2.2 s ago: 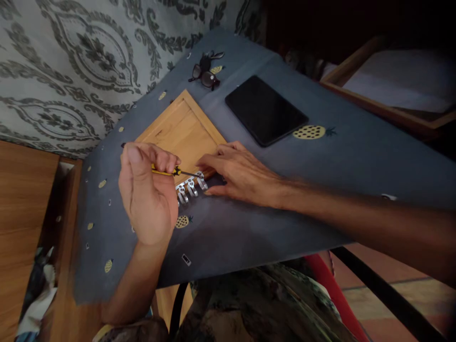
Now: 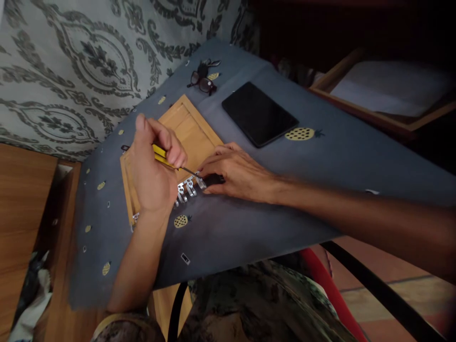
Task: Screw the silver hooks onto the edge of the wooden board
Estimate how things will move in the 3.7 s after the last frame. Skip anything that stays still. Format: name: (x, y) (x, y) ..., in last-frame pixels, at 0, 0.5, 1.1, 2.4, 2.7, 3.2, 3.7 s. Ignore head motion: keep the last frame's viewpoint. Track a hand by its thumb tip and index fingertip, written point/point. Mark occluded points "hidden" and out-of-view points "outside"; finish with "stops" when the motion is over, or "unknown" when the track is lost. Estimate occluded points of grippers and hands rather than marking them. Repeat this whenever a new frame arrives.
yellow and black screwdriver: (165, 159) (159, 158) (155, 162) (151, 159) (153, 158) (156, 155) (157, 162)
left hand: (127, 97)/(163, 151) (99, 90)/(164, 144) (108, 100)/(160, 146) (84, 96)/(151, 155) (107, 102)/(154, 150) (119, 109)/(157, 139) (122, 111)/(145, 136)
right hand: (205, 190)/(201, 184) (205, 189)/(198, 182) (205, 190)/(198, 182) (206, 189)/(191, 163) (207, 190)/(192, 163) (206, 188)/(190, 165) (205, 190)/(197, 179)

